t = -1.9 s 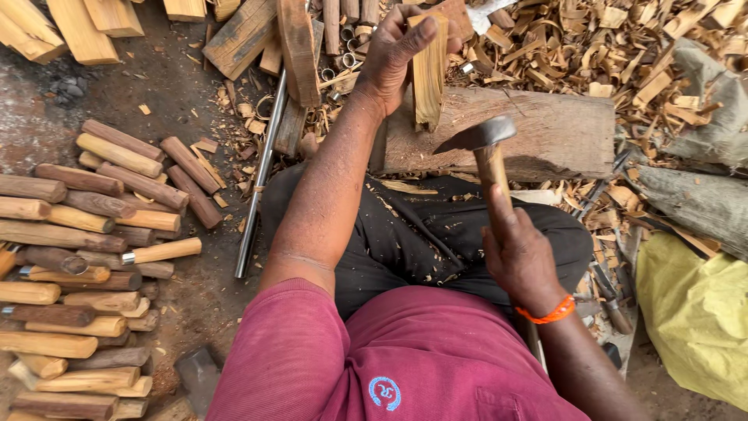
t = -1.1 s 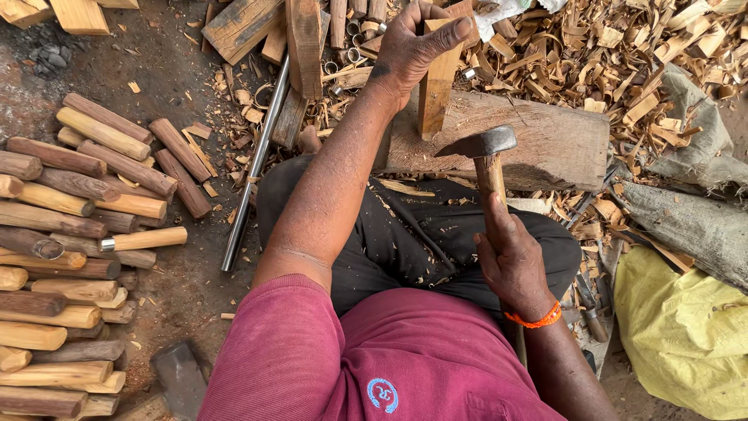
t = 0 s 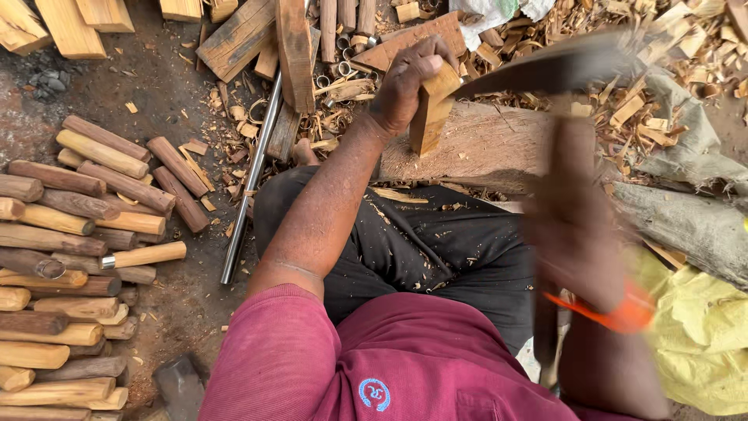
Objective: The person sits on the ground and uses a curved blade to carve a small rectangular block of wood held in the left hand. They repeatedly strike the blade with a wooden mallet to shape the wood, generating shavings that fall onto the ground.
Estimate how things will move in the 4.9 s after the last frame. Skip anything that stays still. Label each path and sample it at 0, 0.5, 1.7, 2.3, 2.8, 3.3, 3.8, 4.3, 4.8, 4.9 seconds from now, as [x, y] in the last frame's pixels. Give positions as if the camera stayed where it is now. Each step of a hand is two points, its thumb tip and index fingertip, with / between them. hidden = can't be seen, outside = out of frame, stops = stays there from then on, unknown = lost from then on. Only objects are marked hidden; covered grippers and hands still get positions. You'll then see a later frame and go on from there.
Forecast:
rectangular wood block: [432, 108] [431, 112] [420, 118] [407, 102] [396, 136] [388, 108] [394, 109] [406, 98] [389, 87] [392, 90]
curved-blade adze with wooden handle: [570, 146] [695, 173] [675, 200] [449, 157] [468, 190] [430, 177] [498, 181] [514, 178] [503, 191] [503, 191]
left hand: [437, 66]/[447, 69] [433, 74]/[447, 78] [417, 75]/[429, 79] [403, 61]/[419, 59] [391, 99]/[409, 98] [376, 59]/[396, 65] [384, 61]/[401, 63] [389, 42]/[411, 50] [387, 31]/[386, 23] [392, 41]/[396, 37]
right hand: [537, 223]/[543, 164] [590, 217]/[685, 130] [580, 235]/[613, 194] [443, 208]/[464, 146] [457, 251]/[465, 190] [422, 215]/[427, 157] [474, 200]/[509, 148] [461, 184]/[464, 144] [578, 134]/[553, 152] [641, 147]/[612, 151]

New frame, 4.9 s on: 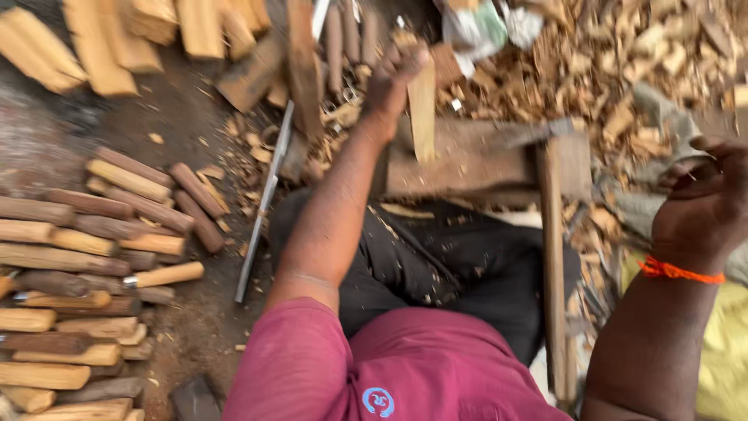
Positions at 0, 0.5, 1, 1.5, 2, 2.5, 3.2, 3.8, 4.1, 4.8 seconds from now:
rectangular wood block: [422, 108] [424, 101] [438, 113] [430, 115] [430, 121] [431, 113] [442, 119] [425, 124] [424, 121] [419, 128]
curved-blade adze with wooden handle: [550, 210] [552, 186] [525, 150] [480, 152] [470, 167] [491, 174] [494, 188] [482, 172] [560, 132] [435, 139]
left hand: [424, 58]/[424, 54] [424, 54]/[430, 46] [438, 72]/[450, 77] [423, 78]/[434, 80] [426, 81]/[438, 86] [443, 73]/[439, 65] [446, 77]/[445, 61] [425, 82]/[440, 93] [428, 85]/[437, 95] [422, 85]/[434, 98]
right hand: [708, 155]/[671, 160] [538, 222]/[568, 180] [524, 231]/[546, 167] [482, 226]/[496, 166] [474, 222]/[481, 157] [489, 224]/[512, 172] [486, 235]/[511, 185] [482, 216]/[500, 155] [535, 206]/[624, 121] [466, 193]/[486, 114]

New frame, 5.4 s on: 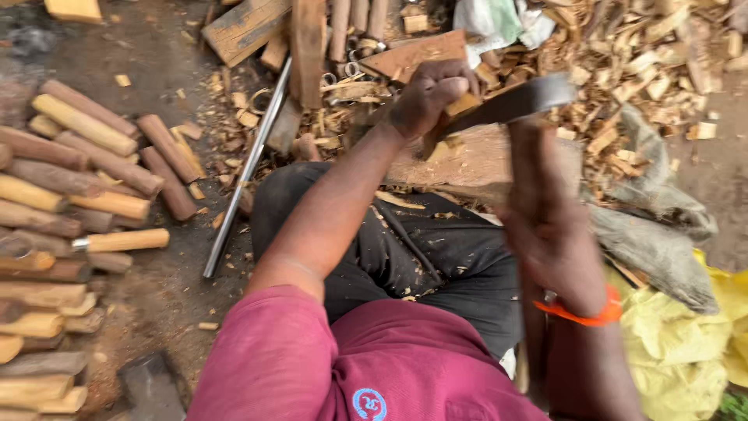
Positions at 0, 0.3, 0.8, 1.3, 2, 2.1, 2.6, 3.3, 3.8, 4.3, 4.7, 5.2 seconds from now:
curved-blade adze with wooden handle: [531, 158] [691, 203] [677, 177] [662, 252] [564, 167] [477, 167] [472, 174] [582, 157] [527, 165] [495, 165] [510, 169] [518, 175]
left hand: [460, 78]/[467, 93] [451, 84]/[460, 95] [447, 77]/[455, 88] [449, 81]/[457, 92] [443, 83]/[454, 93] [443, 81]/[448, 97] [438, 74]/[451, 82] [447, 80]/[459, 89] [445, 81]/[454, 90] [442, 76]/[455, 86] [442, 78]/[453, 85] [441, 78]/[443, 83]
right hand: [543, 233]/[577, 192] [576, 265]/[631, 222] [562, 209]/[641, 139] [599, 244]/[673, 192] [501, 206]/[526, 171] [474, 196]/[487, 162] [494, 199]/[497, 159] [539, 234]/[571, 204] [508, 226]/[517, 211] [481, 210]/[497, 156] [493, 217]/[500, 173] [488, 222]/[512, 162]

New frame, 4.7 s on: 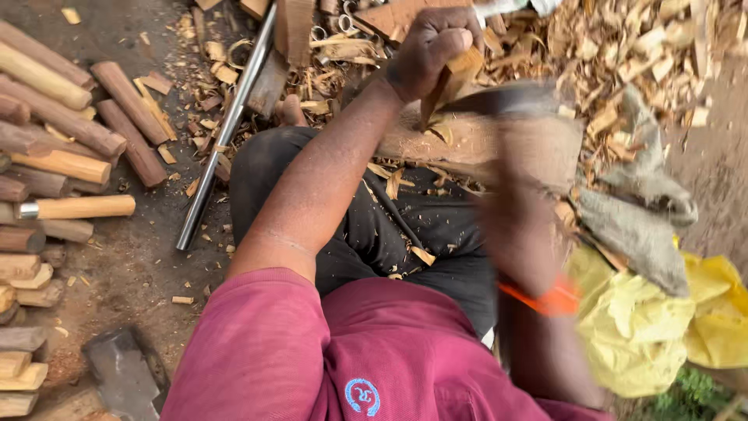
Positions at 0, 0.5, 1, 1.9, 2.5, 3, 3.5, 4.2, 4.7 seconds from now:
rectangular wood block: [450, 84] [448, 88] [457, 80] [459, 94] [457, 94] [449, 99] [449, 100] [452, 93] [454, 99]
curved-blade adze with wooden handle: [522, 152] [537, 160] [510, 182] [590, 162] [691, 191] [687, 190] [551, 170] [670, 260] [575, 194]
left hand: [458, 40]/[469, 50] [457, 40]/[458, 46] [479, 23]/[484, 9] [476, 52]/[486, 67] [469, 53]/[477, 66] [464, 58]/[470, 71] [458, 51]/[468, 62] [460, 49]/[465, 61] [467, 55]/[471, 68]
right hand: [498, 202]/[513, 155] [495, 209]/[535, 145] [489, 208]/[537, 160] [542, 213]/[604, 133] [586, 235]/[672, 167] [564, 235]/[643, 166] [510, 223]/[521, 190] [617, 247]/[700, 196] [535, 235]/[595, 191]

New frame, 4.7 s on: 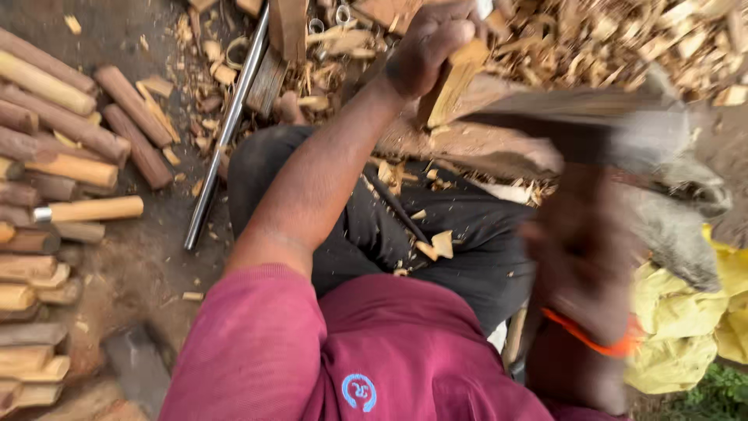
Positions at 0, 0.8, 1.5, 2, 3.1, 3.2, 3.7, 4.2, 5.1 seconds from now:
rectangular wood block: [452, 83] [449, 61] [443, 52] outside [464, 63] [461, 62] [469, 76] [532, 105] [509, 82]
curved-blade adze with wooden handle: [590, 187] [557, 175] [577, 170] [563, 188] [542, 172] [543, 173] [539, 175] [659, 179] [601, 144]
left hand: [464, 32]/[470, 47] outside outside outside [493, 65]/[493, 21] [490, 49]/[496, 15] [491, 24]/[505, 43] [563, 40]/[555, 65] [533, 24]/[527, 53]
right hand: [542, 236]/[612, 185] [532, 192]/[601, 139] [521, 133]/[527, 150] [643, 143]/[655, 145] [507, 208]/[561, 161] [509, 206]/[563, 158] [508, 211]/[556, 160] [605, 238]/[697, 181] [556, 197]/[611, 126]

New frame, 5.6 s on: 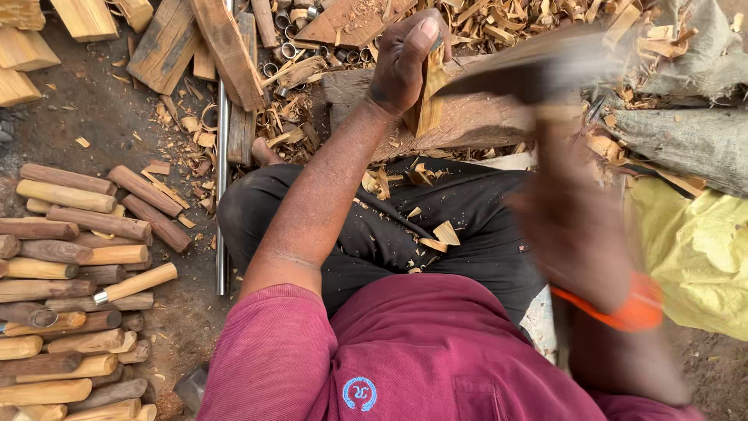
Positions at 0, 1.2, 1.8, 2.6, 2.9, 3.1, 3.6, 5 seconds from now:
rectangular wood block: [428, 91] [413, 79] [405, 75] [371, 80] [358, 78] [354, 80] [373, 88] [381, 96]
curved-blade adze with wooden handle: [561, 140] [453, 128] [441, 134] [452, 174] [450, 172] [455, 171] [493, 134] [447, 104]
left hand: [422, 34]/[440, 55] [414, 28]/[420, 54] [404, 45]/[416, 41] outside/[373, 13] [344, 16]/[365, 20] [339, 1]/[377, 14] [361, 18]/[383, 41] [390, 34]/[401, 53]
right hand: [522, 204]/[547, 118] [434, 179]/[430, 74] [444, 185]/[443, 102] [450, 210]/[464, 156] [444, 207]/[461, 150] [445, 210]/[466, 147] [480, 210]/[489, 133] [449, 164]/[458, 50]

